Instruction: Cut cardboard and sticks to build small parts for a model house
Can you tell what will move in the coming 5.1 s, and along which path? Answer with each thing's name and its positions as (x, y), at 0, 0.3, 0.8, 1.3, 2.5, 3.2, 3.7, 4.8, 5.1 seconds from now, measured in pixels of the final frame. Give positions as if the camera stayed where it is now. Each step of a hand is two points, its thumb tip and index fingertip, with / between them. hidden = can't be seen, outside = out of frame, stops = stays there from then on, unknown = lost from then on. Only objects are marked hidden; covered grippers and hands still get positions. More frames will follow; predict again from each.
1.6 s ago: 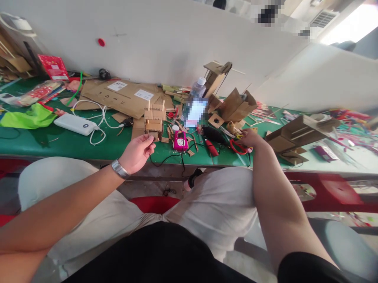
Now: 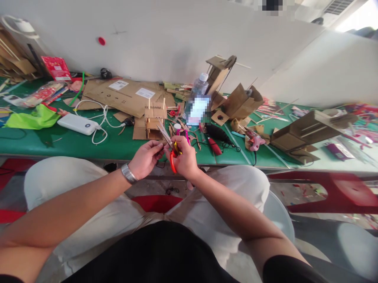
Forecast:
small square cardboard piece: (164, 145) (166, 144) (165, 142) (153, 133) (149, 127) (151, 129) stops
left hand: (166, 145)/(161, 146) (168, 148)/(165, 146) (165, 146)/(161, 144) (155, 135)/(150, 134) (151, 131)/(146, 130) (152, 132)/(148, 131) (153, 132)/(150, 129) (154, 129)/(148, 127) (154, 131)/(151, 129)
right hand: (165, 151)/(169, 142) (168, 149)/(172, 141) (166, 152)/(172, 142) (174, 155)/(174, 141) (173, 156)/(170, 139) (173, 157)/(170, 140) stops

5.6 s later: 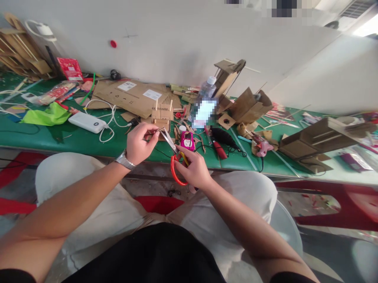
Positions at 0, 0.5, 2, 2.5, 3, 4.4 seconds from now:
left hand: (159, 133)/(158, 131) (157, 129)/(154, 127) (159, 132)/(156, 129) (158, 132)/(157, 130) (151, 128)/(149, 125) (157, 134)/(158, 128)

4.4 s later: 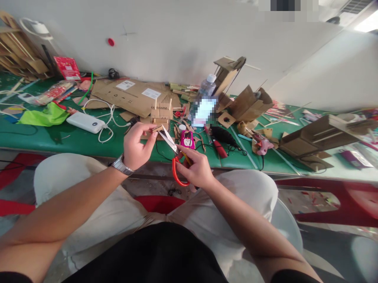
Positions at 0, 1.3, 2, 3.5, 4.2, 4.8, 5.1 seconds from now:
scissors with red and yellow handles: (178, 155) (174, 160) (176, 159) (209, 141) (247, 147) (254, 149) (254, 149)
small square cardboard piece: (158, 128) (150, 123) (157, 131) (147, 126) (156, 137) (168, 148) (171, 151)
thin black string: (164, 156) (164, 156) (164, 156) (164, 156) (164, 156) (165, 163) (169, 165)
left hand: (157, 133)/(157, 127) (152, 128)/(147, 120) (156, 133)/(159, 129) (147, 123)/(149, 128) (157, 131)/(158, 141) (171, 145)/(166, 155) (175, 155)/(169, 155)
right hand: (176, 162)/(175, 146) (171, 166)/(169, 152) (173, 164)/(172, 149) (207, 145)/(205, 131) (244, 136)/(248, 136) (170, 156)/(169, 151) (174, 152)/(173, 153)

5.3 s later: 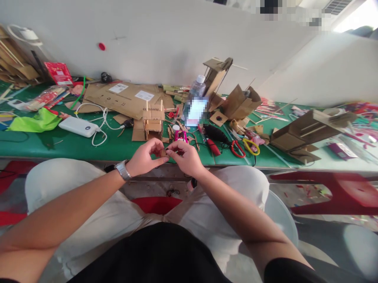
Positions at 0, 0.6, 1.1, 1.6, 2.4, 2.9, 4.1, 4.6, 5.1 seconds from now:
small square cardboard piece: (164, 153) (163, 151) (160, 154) hidden hidden (156, 145) (60, 90) (51, 89) (42, 89)
thin black string: (167, 156) (167, 155) (166, 153) (168, 151) (167, 148) (165, 150) (133, 115) (148, 101) (156, 129)
left hand: (168, 159)/(163, 151) (162, 157)/(167, 152) (165, 154)/(162, 159) (163, 152)/(160, 157) (160, 151)/(157, 156) (157, 142)/(157, 146) (47, 88)/(49, 87) unknown
right hand: (167, 150)/(167, 150) (167, 149)/(168, 147) (169, 148)/(171, 148) (177, 141)/(175, 138) (176, 141)/(178, 147) (178, 139)/(178, 136) (203, 137)/(207, 142) (286, 109)/(276, 115) (277, 116)/(268, 116)

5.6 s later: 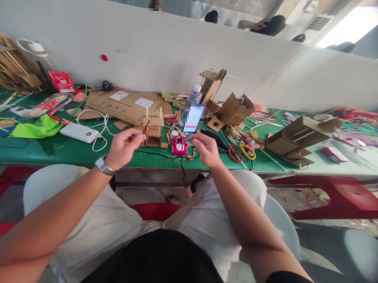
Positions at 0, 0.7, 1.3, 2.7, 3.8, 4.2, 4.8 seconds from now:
small square cardboard piece: hidden hidden hidden hidden hidden (151, 147) (157, 156)
thin black string: (162, 155) (164, 159) (169, 156) (173, 153) (158, 161) (155, 163) (148, 164)
left hand: (143, 136)/(143, 138) (165, 159)/(163, 163) (165, 159)/(164, 161) (153, 144)/(152, 145) (145, 147)/(144, 148) (148, 142)/(146, 143) (151, 151)/(148, 151)
right hand: (192, 140)/(187, 142) (163, 157)/(166, 158) (176, 148)/(180, 152) (200, 134)/(202, 138) (175, 154)/(177, 155) (167, 157)/(166, 151) (159, 163)/(160, 152)

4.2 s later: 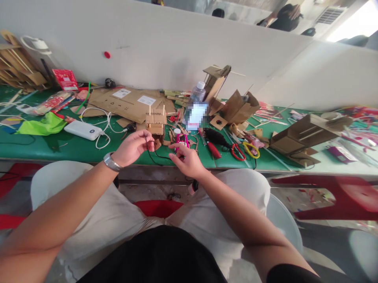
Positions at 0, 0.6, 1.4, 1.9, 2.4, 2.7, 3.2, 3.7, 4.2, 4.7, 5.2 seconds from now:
small square cardboard piece: (155, 145) (160, 154) (132, 148) (115, 145) stops
thin black string: (158, 160) (151, 161) (153, 151) (153, 154) (152, 153) (151, 154) (163, 160) (159, 156) (163, 160) (162, 161) (166, 157)
left hand: (151, 139)/(149, 141) (154, 148)/(151, 148) (114, 127)/(117, 126) (103, 120)/(107, 116) (87, 105)/(87, 101) (80, 100)/(90, 103) (166, 153)/(164, 161) (154, 137)/(150, 139) (163, 152)/(164, 153) (154, 143)/(161, 144) (164, 164)/(162, 167)
right hand: (170, 155)/(169, 149) (163, 161)/(163, 150) (178, 144)/(176, 141) (197, 133)/(191, 134) (209, 132)/(211, 128) (192, 140)/(190, 137) (168, 162)/(163, 162) (171, 156)/(168, 151) (166, 160)/(165, 148) (169, 154)/(170, 156) (175, 152)/(175, 154)

